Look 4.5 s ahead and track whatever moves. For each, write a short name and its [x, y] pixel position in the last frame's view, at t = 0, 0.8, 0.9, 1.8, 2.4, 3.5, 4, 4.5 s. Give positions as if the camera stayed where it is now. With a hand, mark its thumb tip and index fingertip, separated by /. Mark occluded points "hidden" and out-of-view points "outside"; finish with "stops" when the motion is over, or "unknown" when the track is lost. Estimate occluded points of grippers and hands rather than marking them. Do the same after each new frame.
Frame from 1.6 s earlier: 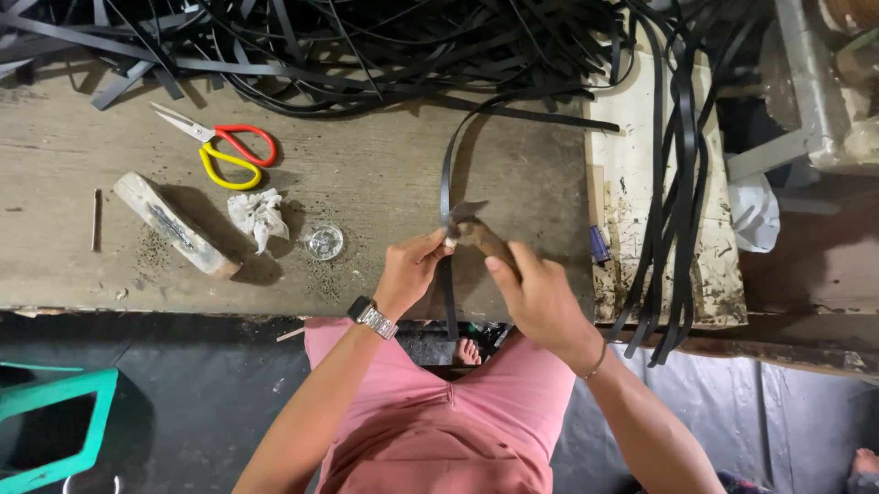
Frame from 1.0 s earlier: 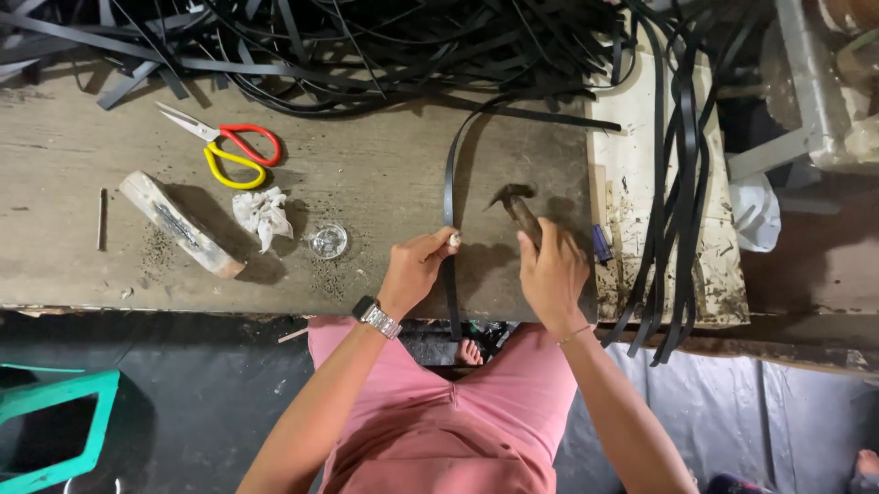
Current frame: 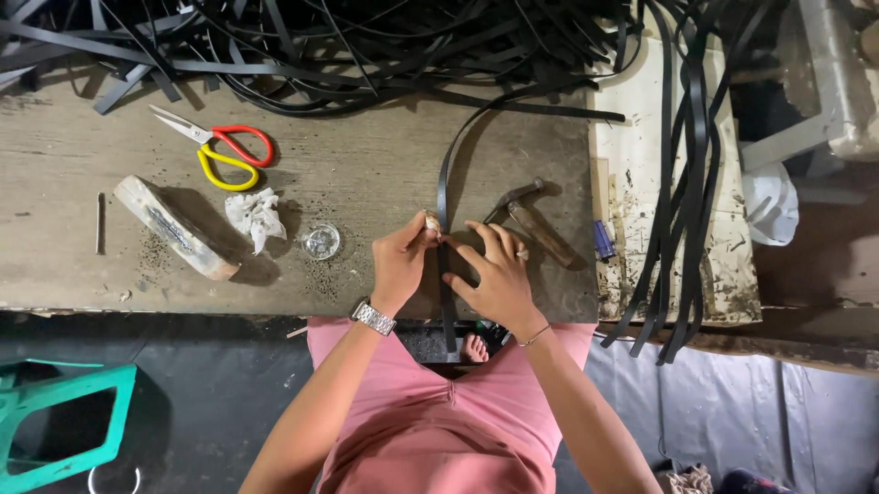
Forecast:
wooden-handled hammer: [534, 226] [534, 226] [534, 226] [532, 224] [506, 241] [531, 217] stops
metal hole punch with white wrapping: [433, 226] [434, 227] [434, 228] [444, 239] [447, 239] [428, 220] [426, 220] [434, 225]
left hand: [429, 232]/[421, 213] [430, 230]/[425, 210] [430, 231]/[426, 212] [439, 243]/[448, 228] [440, 243]/[451, 228] [427, 225]/[420, 207] [421, 225]/[414, 207] [431, 230]/[425, 210]
right hand: [444, 274]/[448, 242] [444, 274]/[447, 240] [444, 275]/[447, 240] [531, 240]/[551, 227] [512, 268]/[525, 279] [439, 269]/[445, 235] [437, 279]/[449, 245] [436, 280]/[447, 244]

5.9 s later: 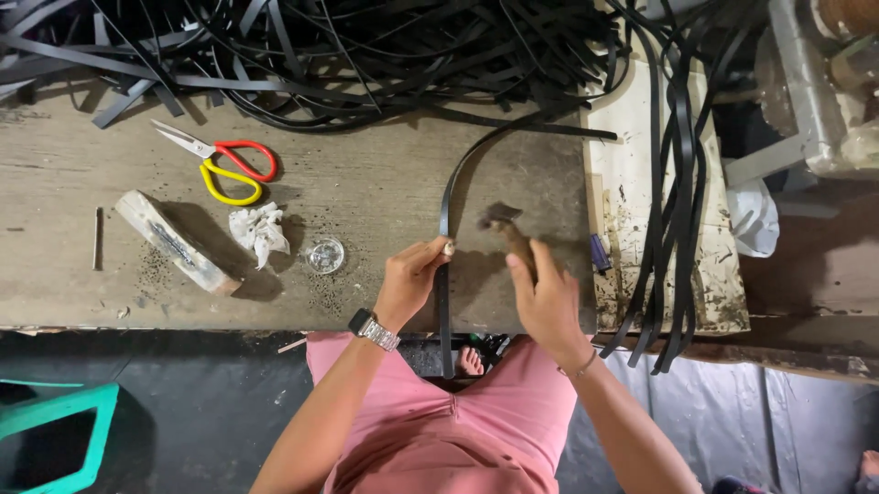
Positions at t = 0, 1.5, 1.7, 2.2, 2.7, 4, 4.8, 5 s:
wooden-handled hammer: [518, 246] [530, 239] [530, 239] [532, 235] [497, 262] [533, 242] stops
metal hole punch with white wrapping: [448, 250] [438, 240] [440, 241] [451, 254] [451, 256] [419, 226] [437, 240] [443, 246]
long black strap: [463, 162] [463, 180] [464, 180] [464, 179] [464, 179] [463, 186] [459, 197] [457, 200]
left hand: [443, 255]/[449, 237] [438, 246]/[431, 227] [440, 247]/[436, 228] [443, 257]/[455, 243] [443, 259]/[453, 245] [420, 229]/[419, 211] [437, 244]/[430, 226] [446, 251]/[447, 233]
right hand: [503, 258]/[519, 242] [438, 297]/[449, 254] [439, 298]/[448, 252] [532, 251]/[549, 239] [488, 289]/[503, 286] [454, 278]/[456, 247] [450, 286]/[453, 261] [458, 279]/[468, 260]

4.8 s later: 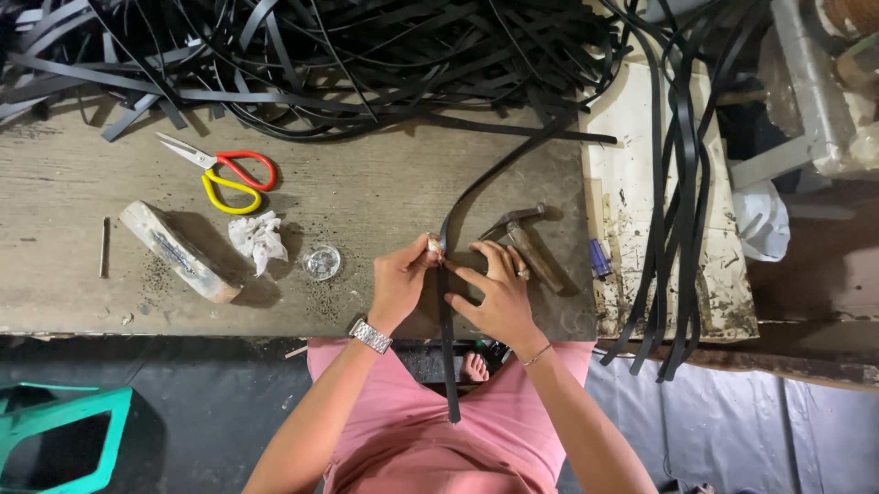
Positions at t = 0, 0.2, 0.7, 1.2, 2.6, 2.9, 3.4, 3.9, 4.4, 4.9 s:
wooden-handled hammer: [529, 250] [529, 250] [513, 255] [484, 269] [527, 241] [527, 241] [527, 241] [532, 244] [511, 261] [526, 241]
metal hole punch with white wrapping: [434, 248] [440, 254] [445, 259] [446, 261] [428, 240] [430, 243] [440, 250] [445, 254] stops
long black strap: [456, 206] [454, 209] [454, 209] [454, 209] [443, 220] stops
left hand: [435, 252]/[428, 234] [443, 259]/[443, 241] [441, 264]/[447, 249] [437, 267]/[447, 252] [425, 248]/[418, 230] [427, 252]/[421, 232] [434, 258]/[438, 240] stops
right hand: [447, 294]/[450, 269] [455, 287]/[465, 268] [506, 272]/[519, 259] [498, 292]/[507, 273] [438, 295]/[445, 256] [438, 294]/[444, 254] [506, 257]/[532, 225] [520, 257]/[536, 247] [498, 282]/[509, 271] [519, 250]/[531, 228]

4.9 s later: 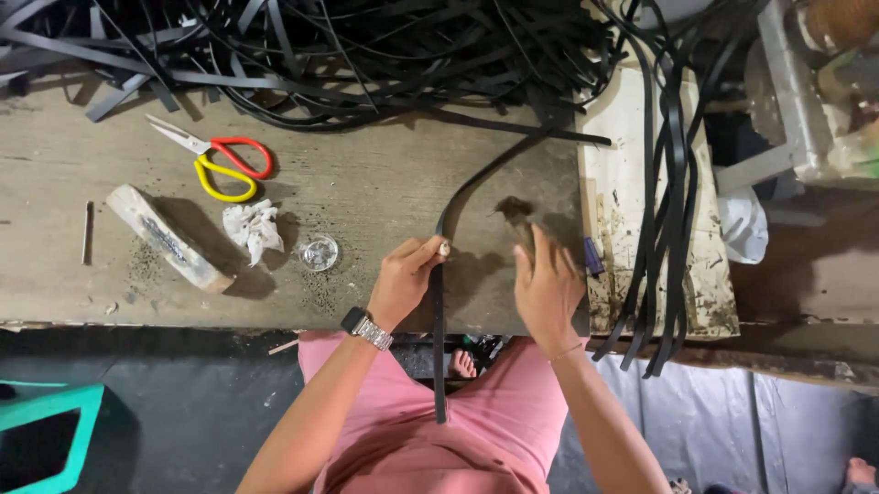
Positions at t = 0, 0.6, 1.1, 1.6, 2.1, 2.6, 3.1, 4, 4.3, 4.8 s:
wooden-handled hammer: [526, 237] [531, 242] [531, 242] [531, 242] [531, 236] [487, 259] [509, 250] [522, 248] stops
metal hole punch with white wrapping: [444, 251] [417, 231] [427, 237] [429, 238] [441, 251] [441, 252] [440, 251] [423, 237] [427, 239] [432, 243]
long black strap: [444, 215] [438, 223] [437, 225] [438, 225] [439, 225] [439, 225] [439, 225] [439, 236] stops
left hand: [434, 255]/[443, 238] [416, 235]/[414, 219] [431, 242]/[426, 229] [432, 242]/[426, 227] [441, 255]/[444, 243] [438, 255]/[439, 239] [440, 256]/[441, 239] [425, 244]/[418, 228] [429, 246]/[423, 229] [436, 250]/[433, 233]
right hand: [518, 247]/[530, 225] [438, 284]/[439, 248] [435, 288]/[440, 253] [435, 290]/[439, 256] [530, 255]/[545, 246] [484, 281]/[496, 289] [501, 271]/[515, 264] [437, 295]/[442, 261] stops

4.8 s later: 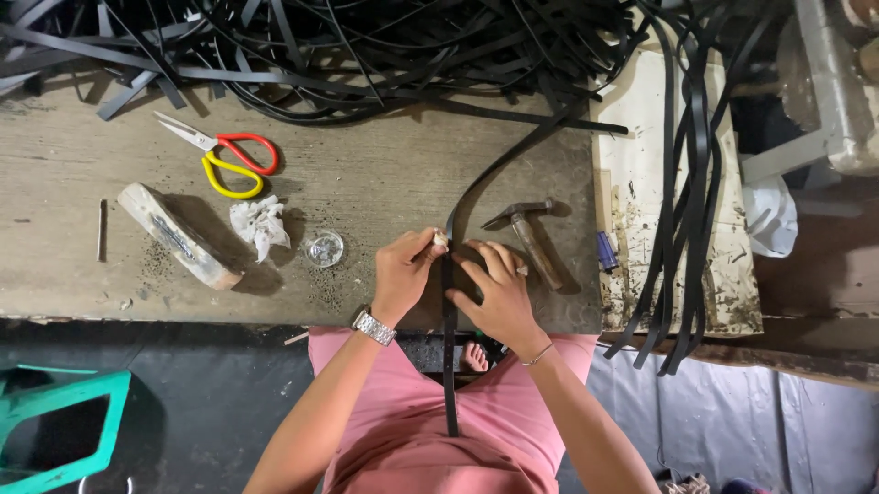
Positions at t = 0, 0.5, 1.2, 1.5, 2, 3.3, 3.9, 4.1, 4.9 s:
wooden-handled hammer: [533, 244] [533, 238] [494, 247] [531, 229] [535, 235] [535, 235] [535, 235] [542, 229] [490, 248]
metal hole punch with white wrapping: [439, 239] [449, 247] [450, 248] [449, 248] [418, 228] [428, 233] [441, 245] stops
left hand: [443, 245]/[440, 229] [449, 251]/[451, 237] [449, 252]/[450, 238] [450, 251]/[450, 238] [416, 233]/[406, 213] [430, 240]/[424, 223] [444, 249]/[444, 237] stops
right hand: [448, 287]/[453, 256] [528, 257]/[536, 251] [498, 269]/[506, 255] [529, 244]/[545, 231] [438, 279]/[447, 242] [440, 298]/[444, 251] [522, 257]/[549, 229] [535, 248]/[553, 242] [487, 273]/[504, 264]

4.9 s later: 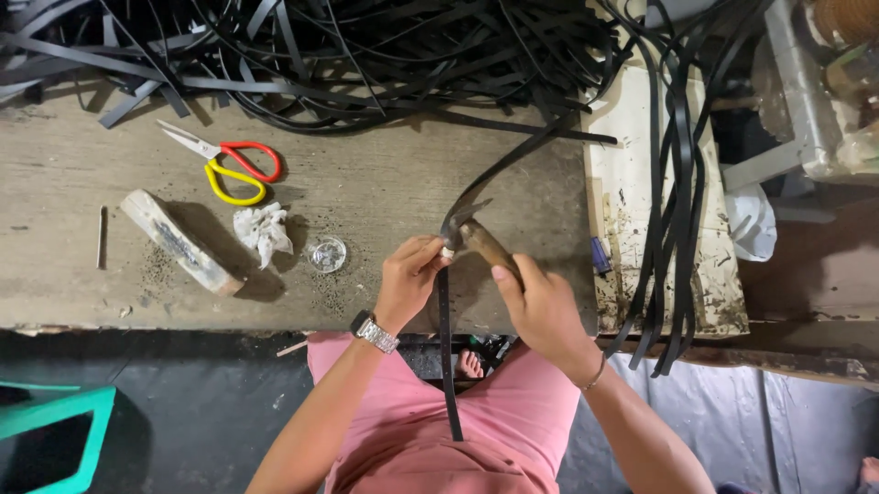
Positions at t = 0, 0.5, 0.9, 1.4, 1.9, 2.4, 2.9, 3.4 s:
wooden-handled hammer: [492, 251] [527, 246] stops
metal hole punch with white wrapping: [446, 252] [445, 250] [401, 224] [411, 247] [431, 241] [443, 253] [457, 267] [472, 282]
long black strap: [446, 236] [446, 236] [446, 242] [497, 211] [555, 211] [531, 216] [542, 201] [546, 203]
left hand: [445, 254]/[446, 239] [447, 253]/[447, 239] [401, 225]/[389, 208] [413, 248]/[405, 237] [430, 243]/[426, 232] [511, 274]/[507, 262] [540, 272]/[540, 260] [551, 272]/[559, 254]
right hand: [490, 275]/[505, 266] [499, 262]/[513, 241] [438, 288]/[456, 251] [485, 278]/[496, 235] [529, 281]/[537, 235] [514, 302]/[533, 266] [548, 314]/[560, 279] [551, 312]/[549, 293]

